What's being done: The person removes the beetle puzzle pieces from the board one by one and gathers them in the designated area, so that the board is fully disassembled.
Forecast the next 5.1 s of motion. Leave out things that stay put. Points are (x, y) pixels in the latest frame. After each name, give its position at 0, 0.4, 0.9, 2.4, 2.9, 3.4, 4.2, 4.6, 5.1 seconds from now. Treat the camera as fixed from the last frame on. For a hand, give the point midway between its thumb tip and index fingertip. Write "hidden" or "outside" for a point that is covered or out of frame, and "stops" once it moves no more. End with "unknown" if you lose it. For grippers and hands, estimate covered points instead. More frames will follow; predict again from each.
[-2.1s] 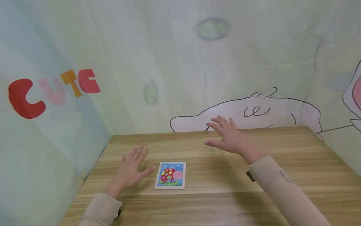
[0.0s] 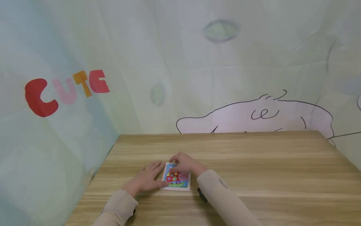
blue corner puzzle piece with red and yellow patch: (170, 168) (171, 167) (171, 167) (171, 166) (177, 162) (195, 155) (213, 157) stops
right hand: (163, 166) (164, 167) (164, 168) (165, 164) (172, 158) (191, 151) (208, 154) stops

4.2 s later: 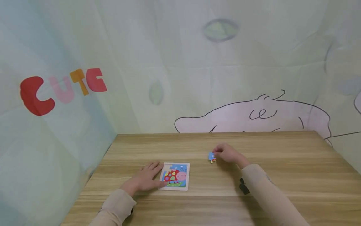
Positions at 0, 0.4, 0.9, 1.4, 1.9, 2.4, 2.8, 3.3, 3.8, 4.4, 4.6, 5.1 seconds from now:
right hand: (206, 154) (206, 154) (207, 155) (207, 155) (201, 147) (187, 147) (176, 153) (168, 163) (164, 168) stops

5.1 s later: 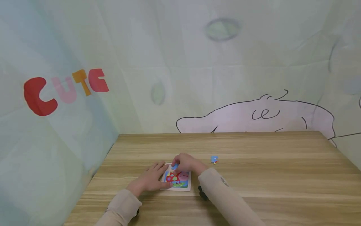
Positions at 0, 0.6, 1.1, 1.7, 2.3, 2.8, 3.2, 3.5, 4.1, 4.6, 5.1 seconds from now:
blue edge puzzle piece with side tabs and red patch: (175, 167) (176, 166) (176, 166) (178, 166) (178, 166) (180, 165) (191, 163) (204, 161) (224, 160) (228, 160) (228, 159)
right hand: (167, 169) (168, 166) (168, 165) (170, 163) (171, 163) (172, 162) (184, 159) (196, 157) (215, 156) stops

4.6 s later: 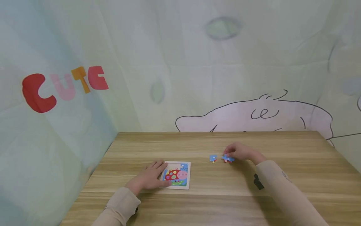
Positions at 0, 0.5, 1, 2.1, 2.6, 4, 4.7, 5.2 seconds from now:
right hand: (218, 155) (217, 155) (217, 155) (196, 148) (180, 156) (174, 170) (175, 170) (174, 166)

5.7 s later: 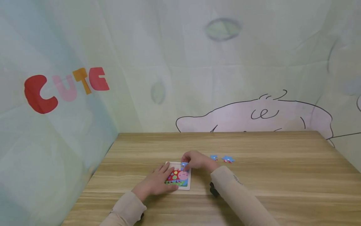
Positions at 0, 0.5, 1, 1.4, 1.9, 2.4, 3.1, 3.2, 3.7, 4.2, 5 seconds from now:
blue corner puzzle piece with beetle antennae: (184, 166) (185, 166) (188, 164) (199, 161) (218, 157) (236, 158) (242, 160) stops
right hand: (176, 166) (177, 163) (181, 161) (191, 157) (211, 154) (227, 154) (234, 158) (234, 158) (234, 158) (234, 158) (230, 151)

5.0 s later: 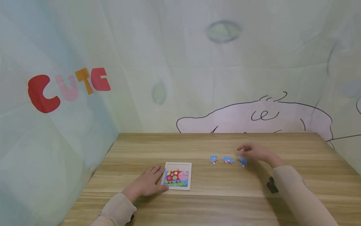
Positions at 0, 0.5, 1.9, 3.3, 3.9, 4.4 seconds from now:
right hand: (230, 152) (215, 147) (166, 165) (164, 174) stops

